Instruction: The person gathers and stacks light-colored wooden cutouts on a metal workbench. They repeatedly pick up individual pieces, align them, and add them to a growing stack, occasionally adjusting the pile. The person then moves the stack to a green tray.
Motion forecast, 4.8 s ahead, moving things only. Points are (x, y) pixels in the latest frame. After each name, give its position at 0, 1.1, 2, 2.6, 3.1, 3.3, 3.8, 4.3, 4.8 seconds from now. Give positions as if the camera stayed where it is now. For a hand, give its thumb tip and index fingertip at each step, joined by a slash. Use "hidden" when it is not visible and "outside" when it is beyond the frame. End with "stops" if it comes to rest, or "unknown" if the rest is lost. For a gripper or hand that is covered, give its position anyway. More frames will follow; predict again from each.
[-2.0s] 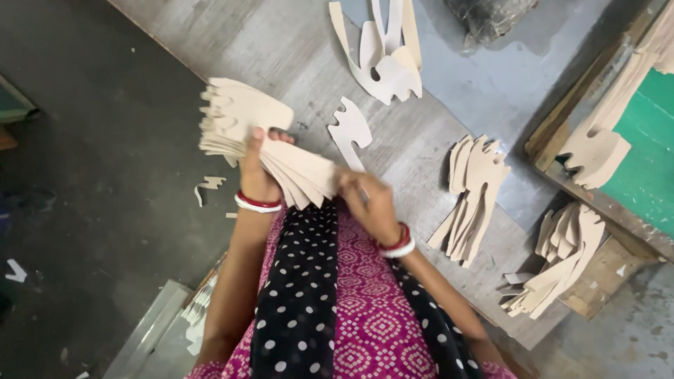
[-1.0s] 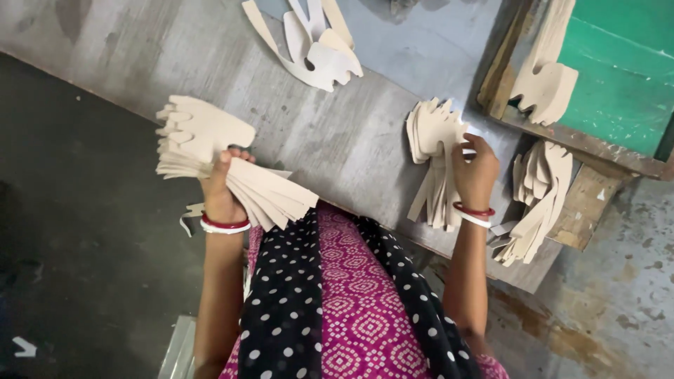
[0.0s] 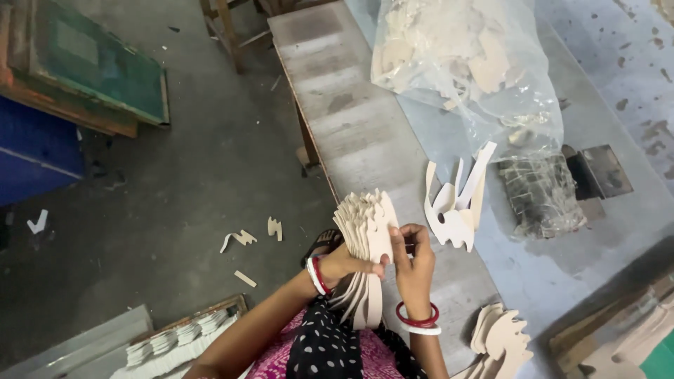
thick bundle of beige cutouts: (364, 247) (341, 220) (362, 230) (340, 223) (352, 223) (363, 227) (369, 219) (382, 223) (355, 234)
notched cutout with curled white tail: (442, 223) (450, 206) (413, 246) (356, 242) (366, 247) (374, 250) (378, 242) (392, 247) (369, 252)
notched cream cutout: (448, 196) (448, 196) (448, 196) (474, 211) (469, 222) (448, 227) (593, 336) (559, 329) (545, 330)
notched beige cutout with long tail: (476, 205) (476, 205) (476, 205) (476, 205) (476, 205) (476, 205) (476, 205) (476, 205) (460, 215)
left hand: (378, 269)/(388, 248) (345, 219)/(349, 210) (367, 242)/(374, 233) (348, 229)/(352, 215) (363, 230)/(368, 219) (376, 236)/(381, 225) (383, 233)/(387, 220) (391, 239)/(396, 226) (367, 240)/(371, 232)
right hand: (394, 234)/(400, 234) (445, 212)/(456, 207) (420, 241)/(383, 251) (452, 220)/(455, 221) (490, 241)/(474, 239) (436, 241)/(448, 235) (557, 365)/(583, 353) (503, 307)/(527, 299) (458, 214)/(476, 193)

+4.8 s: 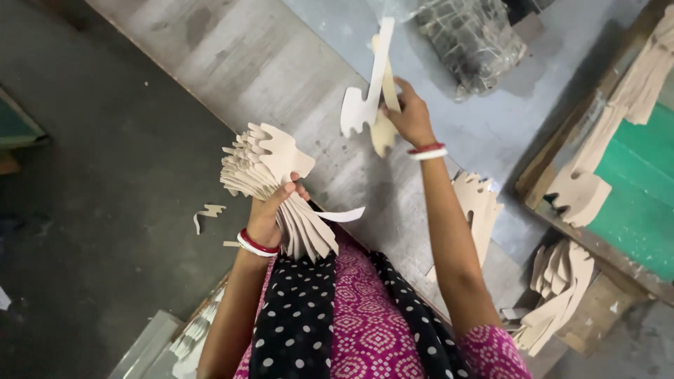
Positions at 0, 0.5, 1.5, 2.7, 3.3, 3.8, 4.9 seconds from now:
thick bundle of beige cutouts: (276, 187) (280, 181) (265, 168) (283, 165) (292, 176) (297, 181) (242, 133)
notched beige cutout with long tail: (384, 114) (440, 59) (275, 156) (288, 146) (302, 171) (301, 174) (243, 117)
notched white cutout with long tail: (364, 101) (364, 101) (364, 101) (481, 213) (416, 266) stops
left hand: (291, 188)/(293, 176) (297, 182)/(299, 170) (281, 178)/(285, 160) (279, 162)/(290, 155) (301, 184)/(307, 170) (304, 189)/(302, 172) (268, 135)/(268, 113)
right hand: (386, 112)/(397, 80) (433, 87)/(424, 84) (311, 216)/(302, 193) (481, 218)/(496, 220) (318, 205)/(313, 175) (320, 196)/(322, 185) (279, 178)/(281, 133)

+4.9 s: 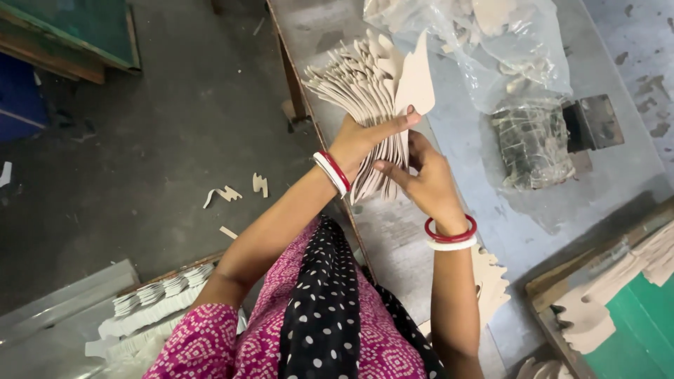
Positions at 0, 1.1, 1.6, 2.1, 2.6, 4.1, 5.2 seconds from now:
thick bundle of beige cutouts: (377, 114) (380, 114) (382, 118) (375, 114) (368, 115) (385, 136) (380, 141)
notched beige cutout with long tail: (415, 93) (429, 111) (422, 102) (414, 96) (403, 95) (419, 120) (418, 125)
left hand: (407, 121)/(406, 108) (414, 146)/(416, 122) (417, 132)/(413, 112) (412, 129)/(412, 109) (401, 125)/(402, 111) (409, 154)/(415, 128) (406, 156)/(408, 129)
right hand: (383, 165)/(401, 130) (390, 178)/(405, 136) (401, 169)/(409, 141) (397, 165)/(416, 137) (379, 171)/(406, 140) (379, 189)/(394, 172) (374, 199)/(398, 156)

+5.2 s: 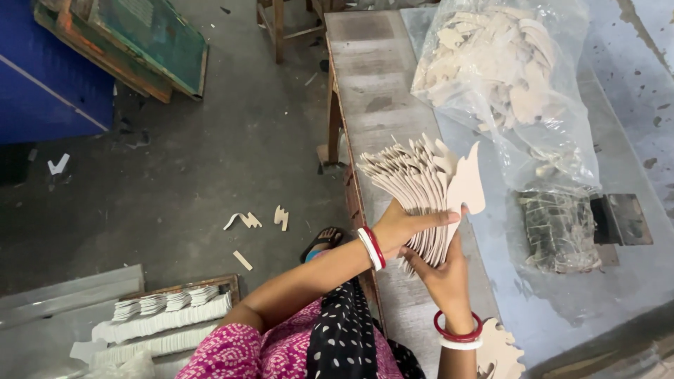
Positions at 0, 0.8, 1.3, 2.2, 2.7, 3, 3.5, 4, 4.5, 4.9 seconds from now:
thick bundle of beige cutouts: (425, 200) (427, 198) (424, 204) (444, 247) (483, 268) (485, 279) (481, 276) (463, 276) (476, 293) (439, 279)
notched beige cutout with long tail: (463, 194) (465, 189) (459, 190) (477, 271) (496, 314) (501, 330) (481, 313) hidden hidden hidden
left hand: (452, 218)/(455, 195) (452, 214)/(457, 189) (450, 221)/(456, 198) (451, 279)/(466, 244) (444, 307)/(465, 295) (444, 319)/(458, 313) (428, 311)/(452, 286) (430, 277)/(465, 191) (438, 293)/(468, 231) (420, 270)/(423, 219)
right hand: (409, 252)/(438, 217) (414, 254)/(446, 239) (414, 260)/(433, 241) (478, 283)/(456, 272) (460, 298)/(470, 285) (458, 305)/(458, 300) (463, 314)/(469, 277) (450, 298)/(463, 263) (459, 295)/(465, 277) (432, 281)/(430, 273)

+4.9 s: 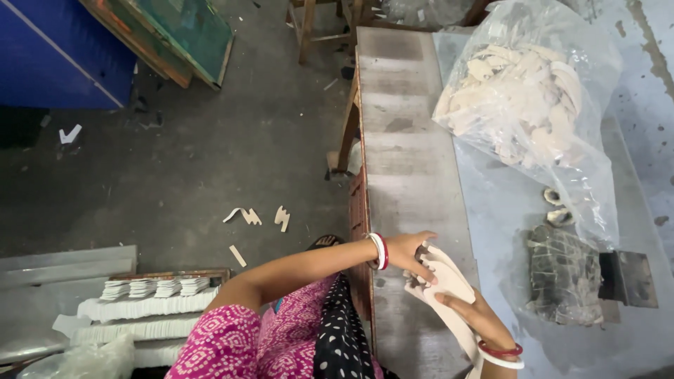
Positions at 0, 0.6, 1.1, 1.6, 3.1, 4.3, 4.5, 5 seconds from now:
thick bundle of beige cutouts: (448, 295) (444, 276) (443, 271) (443, 266) (435, 256) (440, 250) stops
left hand: (431, 283)/(439, 233) (417, 262)/(437, 238) (406, 265)/(434, 233) (410, 264)/(440, 233) (395, 252)/(419, 229) (421, 264)/(461, 233) (425, 272)/(461, 231) (435, 266)/(436, 230)
right hand: (441, 296)/(438, 288) (425, 273)/(435, 258) (408, 265)/(440, 243) (410, 262)/(434, 241) (408, 268)/(420, 242) (409, 260)/(420, 240) (409, 255)/(423, 238) (412, 250)/(427, 234)

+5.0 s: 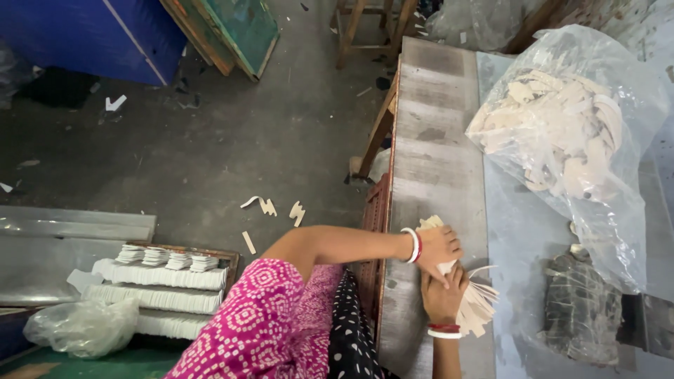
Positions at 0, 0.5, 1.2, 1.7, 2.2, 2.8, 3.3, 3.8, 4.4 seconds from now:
left hand: (445, 288)/(452, 253) (441, 284)/(452, 253) (439, 283)/(461, 255) (438, 278)/(458, 253) stops
right hand: (424, 269)/(441, 256) (428, 280)/(450, 269) (446, 287)/(478, 281) (443, 291)/(477, 274) (438, 286)/(476, 272) (442, 298)/(471, 282) (448, 296)/(479, 289) (444, 297)/(479, 283) (478, 305)/(479, 288)

